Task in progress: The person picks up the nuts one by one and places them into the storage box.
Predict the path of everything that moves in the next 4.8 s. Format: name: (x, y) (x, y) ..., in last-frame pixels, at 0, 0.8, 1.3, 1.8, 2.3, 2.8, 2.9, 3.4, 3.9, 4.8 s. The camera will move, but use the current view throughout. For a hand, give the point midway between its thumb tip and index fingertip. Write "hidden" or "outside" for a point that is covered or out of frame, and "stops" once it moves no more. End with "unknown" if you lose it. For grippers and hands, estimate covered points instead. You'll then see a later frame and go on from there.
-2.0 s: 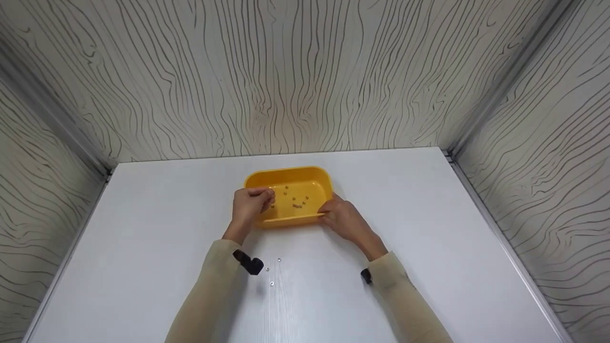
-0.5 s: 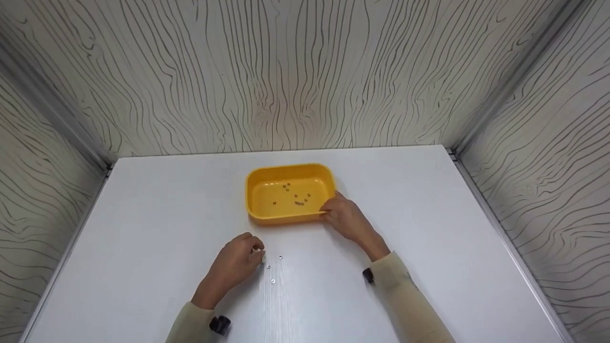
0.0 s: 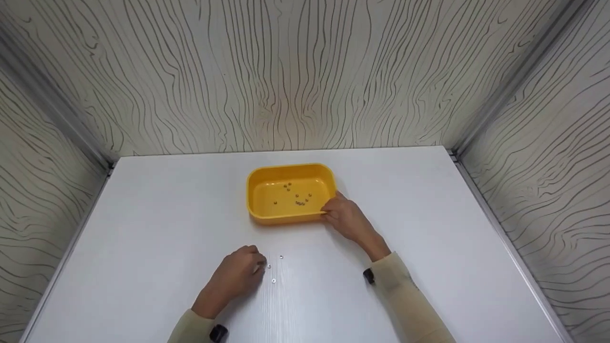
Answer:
small metal nut: hidden hidden hidden hidden (269, 242) (268, 222) (271, 216) (272, 189) (277, 186) (286, 206)
left hand: (270, 273) (270, 270) (271, 271) (273, 271) (278, 248) (276, 228) (278, 221) (279, 194) (284, 191) (278, 197)

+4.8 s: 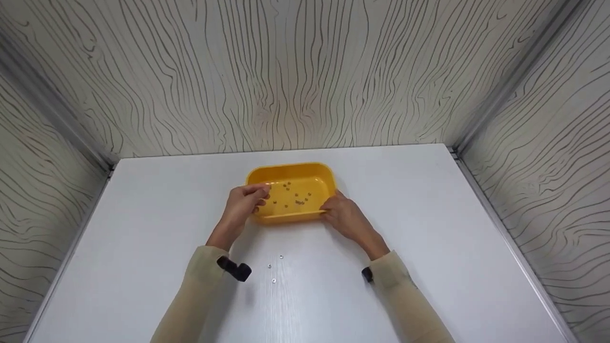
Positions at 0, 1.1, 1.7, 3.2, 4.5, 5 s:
small metal nut: (269, 267) hidden hidden hidden (278, 258) (279, 237)
left hand: (278, 197) (278, 271) (275, 276) (275, 278) (281, 269) (286, 247)

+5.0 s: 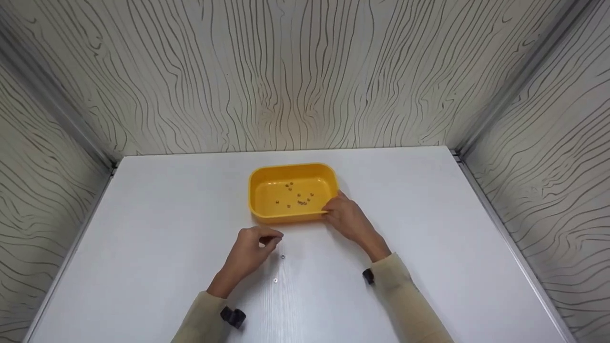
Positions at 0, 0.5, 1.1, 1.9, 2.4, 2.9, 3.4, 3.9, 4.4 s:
small metal nut: (281, 237) (281, 205) (280, 189) (277, 190) (289, 198) stops
left hand: (288, 247) (288, 215) (288, 196) (283, 196) (285, 201) (287, 228) (288, 264) (287, 283) (282, 288)

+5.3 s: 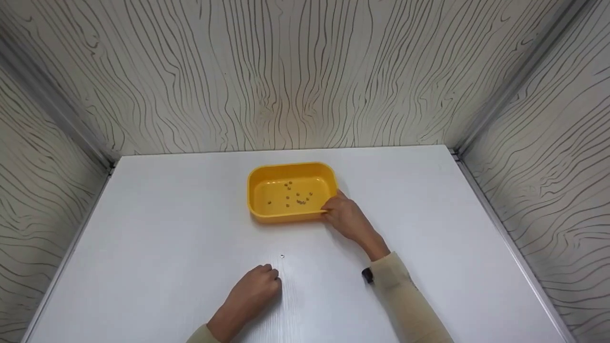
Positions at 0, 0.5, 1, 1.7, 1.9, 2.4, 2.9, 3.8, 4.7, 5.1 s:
small metal nut: hidden hidden hidden (288, 250) (287, 239) (284, 208) (277, 192) (276, 188) (286, 209) (286, 209)
left hand: (280, 289) (277, 290) (281, 285) (294, 261) (294, 251) (291, 218) (285, 199) (283, 195) (285, 219) (288, 242)

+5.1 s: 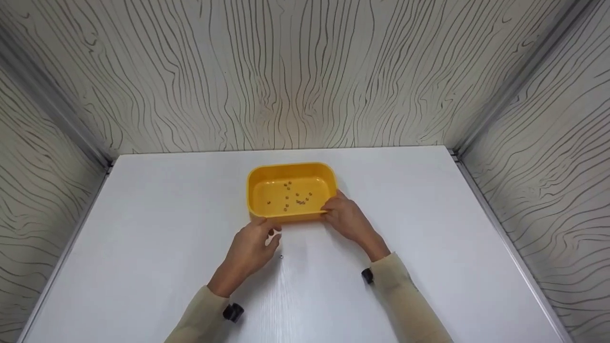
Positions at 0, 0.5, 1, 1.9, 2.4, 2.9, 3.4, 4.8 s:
small metal nut: (281, 256) hidden hidden hidden hidden hidden (295, 231) (280, 186)
left hand: (287, 243) (292, 258) (289, 265) (286, 264) (287, 265) (288, 263) (302, 241) (286, 192)

